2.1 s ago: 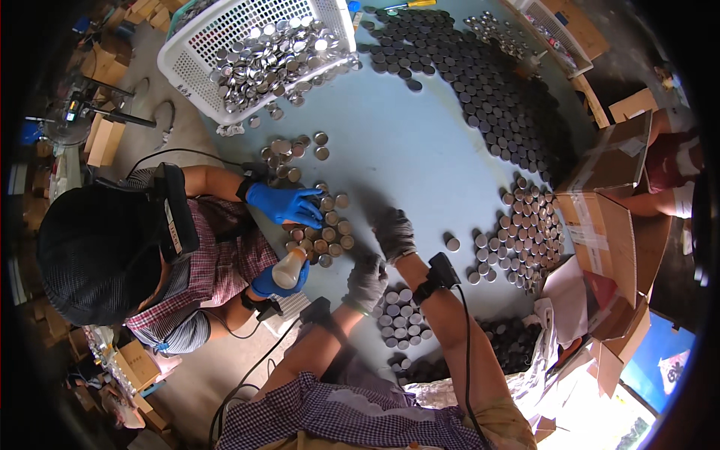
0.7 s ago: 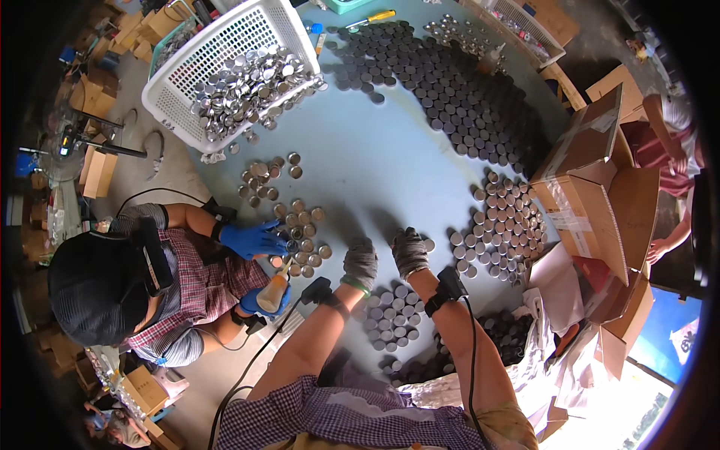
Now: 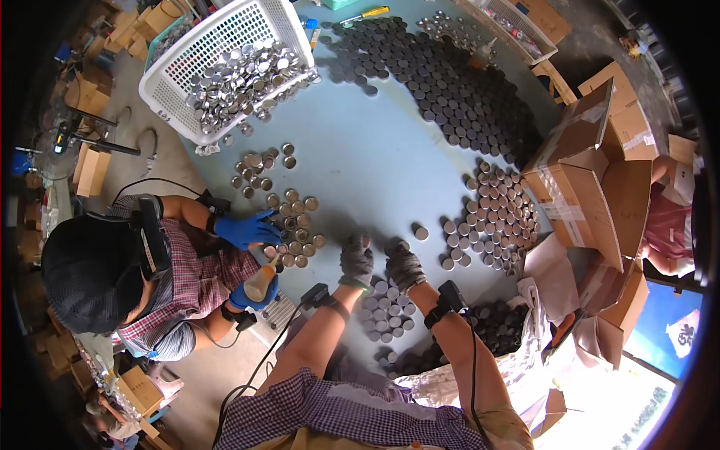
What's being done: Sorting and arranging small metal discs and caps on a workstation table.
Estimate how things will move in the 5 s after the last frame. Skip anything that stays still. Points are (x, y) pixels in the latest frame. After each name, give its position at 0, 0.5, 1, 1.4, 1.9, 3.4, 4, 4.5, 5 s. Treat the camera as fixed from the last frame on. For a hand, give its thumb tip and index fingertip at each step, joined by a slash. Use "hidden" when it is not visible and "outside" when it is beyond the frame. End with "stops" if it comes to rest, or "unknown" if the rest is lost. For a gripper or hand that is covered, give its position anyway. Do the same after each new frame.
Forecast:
gray metal disc: hidden hidden hidden hidden hidden hidden (369, 274) (357, 261) (316, 251)
left hand: (365, 246)/(364, 237) (365, 268)/(368, 260) (296, 311)/(300, 310) (309, 301)/(311, 302) (317, 301)/(319, 302) (317, 292)/(318, 293) (360, 288)/(358, 279) (335, 293)/(330, 288) (330, 288)/(327, 282)
right hand: (390, 258)/(388, 245) (390, 276)/(400, 264) (382, 275)/(384, 263) (368, 261)/(368, 247) (366, 262)/(365, 253) (385, 242)/(382, 228) (364, 286)/(364, 274) (359, 271)/(359, 257) (318, 256)/(320, 245)

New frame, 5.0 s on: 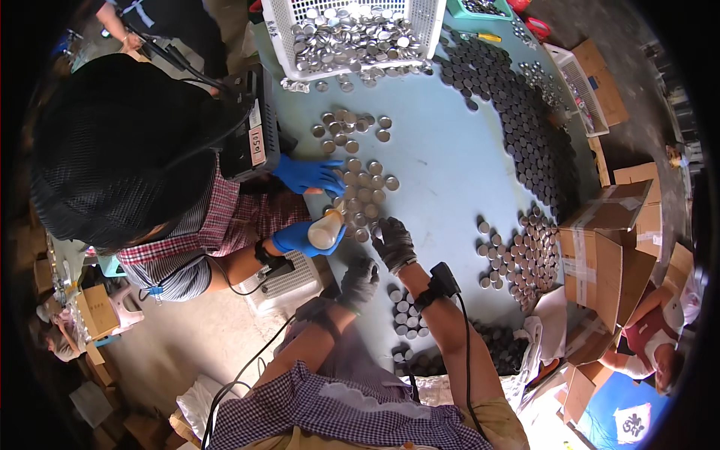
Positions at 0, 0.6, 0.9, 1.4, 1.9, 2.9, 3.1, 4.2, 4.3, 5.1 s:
gray metal disc: (376, 229) (415, 247) (416, 252) (419, 253) hidden hidden hidden hidden hidden hidden
round metal cap: (361, 235) (351, 228) (372, 253) (382, 257) (393, 256) (458, 255) stops
round metal cap: hidden hidden hidden hidden hidden hidden hidden (363, 220) (368, 238) (405, 253)
left hand: (374, 271)/(374, 264) (360, 236)/(356, 228) (374, 257)/(372, 248) (382, 264)/(381, 253) (388, 260)/(394, 248) (390, 266)/(391, 257) (391, 267)/(391, 254) (357, 265)/(352, 258) (346, 257)/(342, 251) (345, 245)/(346, 241)
right hand: (376, 236)/(382, 225) (410, 255)/(411, 250) (412, 259)/(412, 255) (416, 260)/(423, 248) (407, 265)/(408, 259) (416, 284)/(420, 274) (410, 277)/(413, 265) (358, 237)/(357, 226) (366, 248)/(364, 239) (404, 262)/(406, 257)

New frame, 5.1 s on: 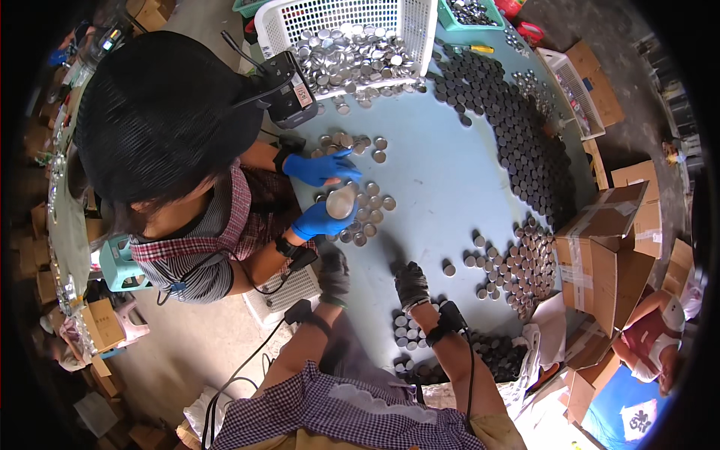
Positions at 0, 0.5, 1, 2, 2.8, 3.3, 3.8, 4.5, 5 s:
round metal cap: (402, 268) (405, 269) (408, 275) (449, 266) stops
round metal cap: (331, 250) (362, 266) (352, 282) (439, 260) stops
round metal cap: hidden hidden hidden hidden hidden (357, 238) (357, 238) (357, 238) (359, 264)
round metal cap: hidden hidden hidden hidden hidden hidden (375, 229) (408, 262) (420, 272)
left hand: (344, 262)/(345, 259) (366, 273)/(365, 267) (351, 283)/(352, 275) (402, 312)/(408, 305) (390, 276)/(390, 265) (377, 279)/(377, 272) (376, 274)/(374, 266) (359, 249)/(355, 235) (360, 269)/(359, 258)
right hand: (401, 276)/(403, 272) (397, 274)/(401, 267) (401, 289)/(405, 278) (404, 315)/(403, 306) (404, 277)/(406, 270) (400, 274)/(405, 260) (376, 238)/(379, 229) (403, 267)/(403, 262) (418, 278)/(426, 264)

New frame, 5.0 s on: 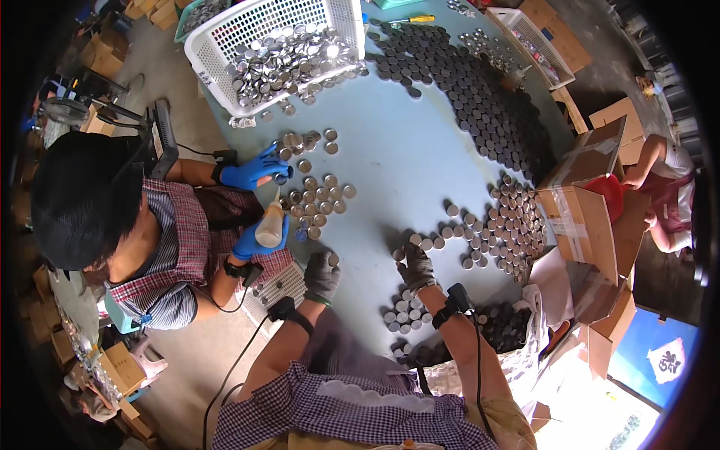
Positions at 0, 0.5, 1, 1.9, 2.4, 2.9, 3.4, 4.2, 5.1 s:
round metal cap: (333, 260) (381, 243) (439, 234) stops
round metal cap: hidden hidden hidden (297, 238) (297, 238) (297, 238) (301, 231) (340, 253) (413, 236)
round metal cap: hidden hidden hidden (346, 193) (346, 193) (362, 199) (380, 235) (380, 247) hidden
left hand: (336, 264)/(332, 253) (390, 244)/(387, 239) (413, 281)/(416, 274) (382, 271)/(383, 262) (355, 279)/(355, 272) (357, 279)/(355, 269) (311, 243)/(308, 230) (347, 261)/(345, 253) (391, 263)/(396, 254)
right hand: (398, 261)/(403, 245) (380, 249)/(382, 241) (439, 270)/(442, 260) (391, 250)/(395, 243) (365, 225)/(365, 218) (360, 205)/(363, 202) (380, 240)/(382, 235) (381, 248)/(379, 239) (419, 269)/(422, 253)

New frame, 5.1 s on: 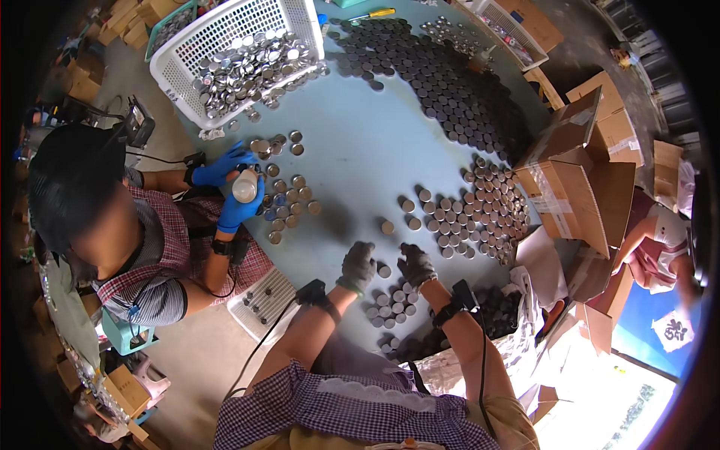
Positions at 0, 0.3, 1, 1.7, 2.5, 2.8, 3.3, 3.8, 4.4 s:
gray metal disc: (384, 271) (384, 265) (364, 247) (314, 207) (345, 220) (345, 219) (343, 220) (368, 235) hidden
round metal cap: (274, 237) (274, 237) (274, 237) (274, 237) (274, 237) (275, 236) (275, 238) (283, 257) (380, 228)
left hand: (369, 256)/(373, 246) (373, 313)/(373, 303) (363, 286)/(365, 272) (336, 264)/(333, 257) (307, 265)/(305, 253) (288, 246)/(279, 237) (289, 248)/(287, 244) (291, 261)/(283, 254) (365, 238)/(366, 225)
right hand: (399, 260)/(401, 244) (378, 277)/(379, 265) (366, 255)/(369, 240) (317, 214)/(317, 204) (348, 228)/(347, 218) (349, 228)/(347, 217) (343, 227)/(346, 224) (366, 239)/(369, 231) (381, 224)/(383, 213)

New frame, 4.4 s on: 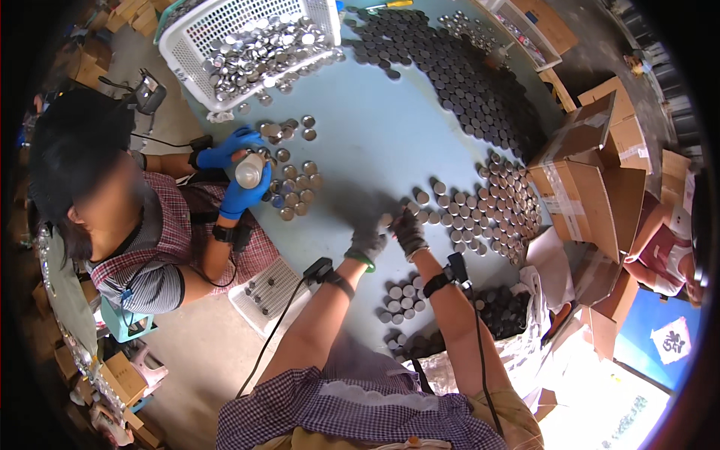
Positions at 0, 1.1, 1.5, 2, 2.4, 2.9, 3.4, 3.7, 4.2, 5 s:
round metal cap: hidden hidden (297, 212) (302, 211) (338, 230) (345, 228) (339, 238) (400, 227) (407, 222) (407, 222)
left hand: (369, 230)/(369, 217) (344, 252)/(342, 245) (326, 261)/(324, 248) (312, 250)/(307, 243) (288, 224)/(284, 216) (292, 227)/(287, 219) (314, 249)/(311, 238) (376, 261)/(376, 246) (386, 303)/(383, 296) (363, 297)/(363, 288)
right hand: (384, 218)/(386, 206) (352, 230)/(356, 218) (352, 238)/(353, 223) (307, 218)/(305, 208) (339, 239)/(340, 232) (341, 237)/(345, 226) (342, 252)/(340, 237) (406, 241)/(409, 232) (385, 264)/(390, 261) (384, 263)/(387, 252)

